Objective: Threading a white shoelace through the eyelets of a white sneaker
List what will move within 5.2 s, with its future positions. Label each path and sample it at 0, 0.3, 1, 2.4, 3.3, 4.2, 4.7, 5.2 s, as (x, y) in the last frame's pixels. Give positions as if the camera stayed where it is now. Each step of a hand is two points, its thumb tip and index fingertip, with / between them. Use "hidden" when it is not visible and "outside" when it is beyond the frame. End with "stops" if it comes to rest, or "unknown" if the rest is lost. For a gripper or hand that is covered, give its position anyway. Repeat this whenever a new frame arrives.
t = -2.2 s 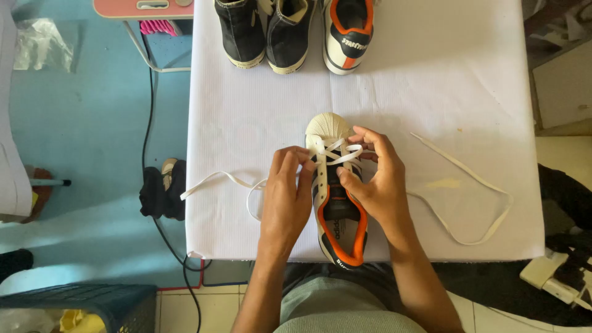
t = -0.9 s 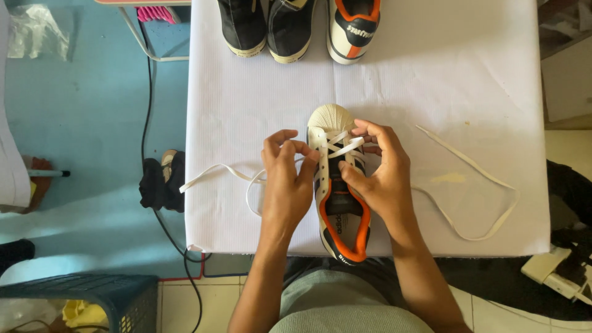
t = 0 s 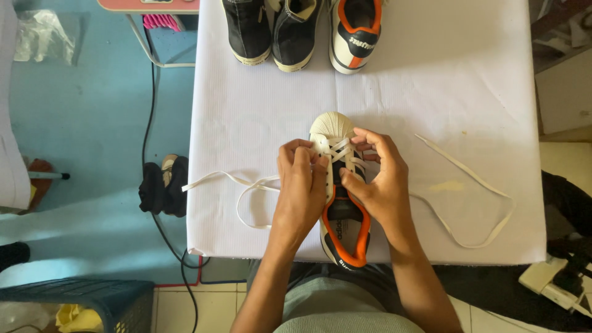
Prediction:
left hand: (325, 160)/(316, 167) (325, 161)/(317, 165) (320, 166)/(316, 168) (319, 164)/(314, 172) (314, 170)/(313, 181) (314, 170)/(313, 183) (314, 170)/(313, 182) (322, 192)/(323, 206)
right hand: (339, 170)/(357, 131) (340, 171)/(357, 131) (339, 171)/(357, 130) (370, 156)/(373, 168) (342, 180)/(356, 166) (356, 174)/(355, 166) (339, 189)/(352, 165) (351, 185)/(352, 162)

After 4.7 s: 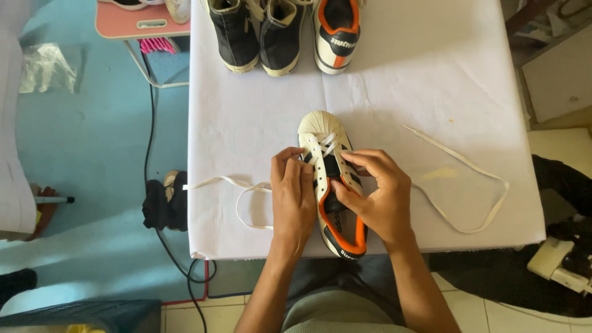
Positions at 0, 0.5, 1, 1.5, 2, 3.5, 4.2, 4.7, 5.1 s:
white shoelace: (327, 150) (327, 144) (324, 166) (322, 151) (320, 139) (320, 138) (308, 131) (315, 140) (315, 141)
left hand: (307, 164)/(307, 176) (313, 180)/(316, 195) (323, 186)/(325, 202) (322, 155)/(323, 175) (311, 140)/(311, 158) (315, 141)/(311, 159) (258, 141)/(295, 135) (286, 134)/(306, 138) (292, 133)/(309, 143)
right hand: (332, 179)/(342, 155) (343, 174)/(341, 152) (339, 173)/(327, 166) (323, 160)/(320, 158) (329, 141)/(335, 95) (329, 146)/(321, 143) (348, 166)/(354, 162) (341, 164)/(348, 163) (340, 166)/(352, 175)

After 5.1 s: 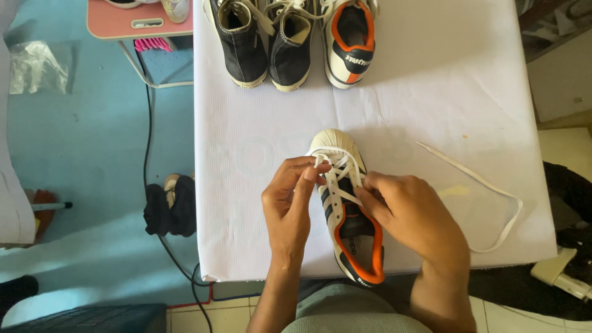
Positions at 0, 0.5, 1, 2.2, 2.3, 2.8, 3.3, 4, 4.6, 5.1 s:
white shoelace: (335, 172) (310, 166) (340, 171) (345, 177) (346, 177) (350, 177) (351, 175) (353, 175) (354, 184) (348, 182)
left hand: (314, 169)/(330, 175) (282, 182)/(295, 172) (337, 168)/(344, 187) (360, 179)/(361, 165) (358, 179)/(358, 165) (348, 186)/(349, 180) (352, 191)/(351, 189) (359, 188)/(356, 187) (351, 200)/(325, 173) (357, 203)/(322, 194)
right hand: (358, 193)/(369, 201) (313, 186)/(301, 179) (343, 182)/(341, 172) (356, 169)/(359, 176) (362, 165)/(361, 178) (357, 196)/(368, 182) (365, 193)/(367, 184) (371, 183)/(370, 182) (404, 176)/(398, 181) (434, 170)/(438, 152)

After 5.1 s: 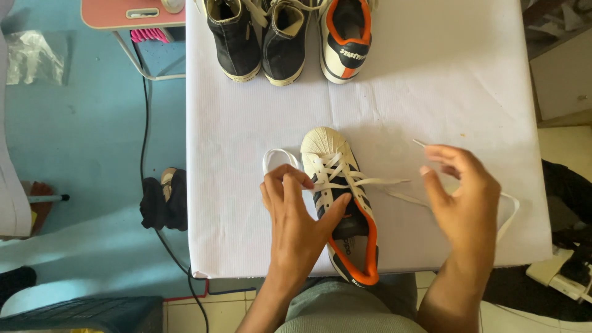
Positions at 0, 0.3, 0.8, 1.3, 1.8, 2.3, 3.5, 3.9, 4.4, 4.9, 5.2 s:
white shoelace: (338, 179) (334, 181) (334, 181) (355, 184) (338, 182) (356, 183) (353, 177) (344, 180) stops
left hand: (346, 200)/(310, 191) (336, 207)/(311, 213) (340, 213)/(312, 220) (340, 214)/(313, 217) (340, 214)/(313, 218) (340, 212)/(312, 217) (309, 194)/(311, 204) (315, 181)/(319, 176) (323, 186)/(326, 183) (332, 181)/(334, 177) (333, 176)/(332, 177)
right hand: (426, 169)/(430, 150) (357, 183)/(350, 175) (360, 181)/(368, 191) (486, 166)/(488, 163) (354, 181)/(361, 187) (454, 165)/(456, 162) (400, 176)/(395, 162) (363, 183)/(358, 180) (383, 182)/(382, 188) (359, 184)/(358, 180) (360, 181)/(361, 180)

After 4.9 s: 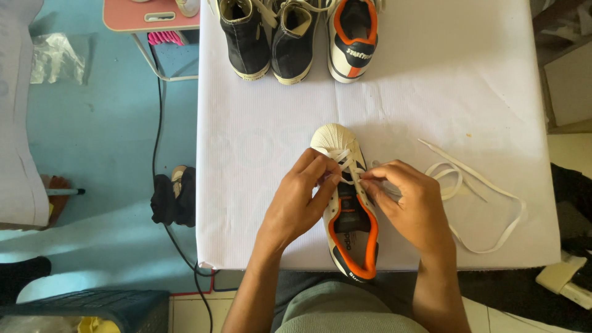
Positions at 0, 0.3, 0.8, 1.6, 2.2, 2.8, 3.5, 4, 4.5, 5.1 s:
left hand: (337, 177)/(339, 174) (338, 173)/(337, 175) (323, 161)/(328, 168) (324, 172)/(325, 170) (322, 182)/(328, 181) (327, 176)/(320, 185) (315, 169)/(314, 183) (330, 171)/(322, 178) (343, 200)/(322, 168) (338, 198)/(326, 170)
right hand: (363, 182)/(363, 177) (365, 179)/(366, 178) (373, 176)/(375, 190) (363, 171)/(371, 190) (368, 173)/(374, 192) (365, 170)/(370, 187) (363, 173)/(369, 187) (370, 171)/(374, 190) (387, 171)/(388, 189) (363, 185)/(368, 195)

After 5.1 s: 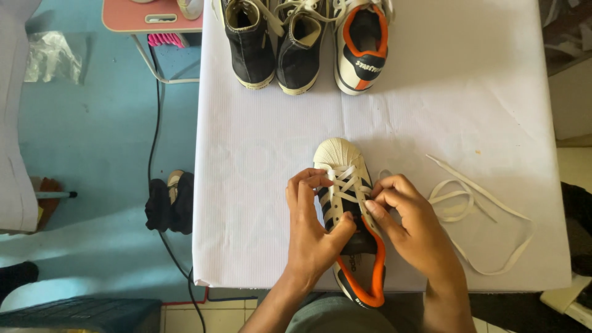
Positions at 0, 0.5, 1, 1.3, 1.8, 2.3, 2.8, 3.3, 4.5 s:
white shoelace: (353, 192) (363, 201) (354, 192) (353, 192) (382, 187) (381, 191) (390, 191) (378, 184) (385, 197)
left hand: (345, 218)/(332, 188) (342, 220)/(330, 189) (344, 219)/(333, 188) (344, 218)/(334, 189) (342, 218)/(332, 188) (362, 206)/(365, 184) (388, 208)/(381, 199) (290, 199)/(290, 194) (317, 183)/(321, 186)
right hand: (371, 204)/(374, 214) (468, 222)/(470, 247) (372, 196)/(372, 186) (373, 211)/(377, 207) (481, 154)/(483, 150) (387, 176)/(385, 173) (381, 172)/(382, 173) (459, 173)/(449, 161) (469, 219)/(465, 236)

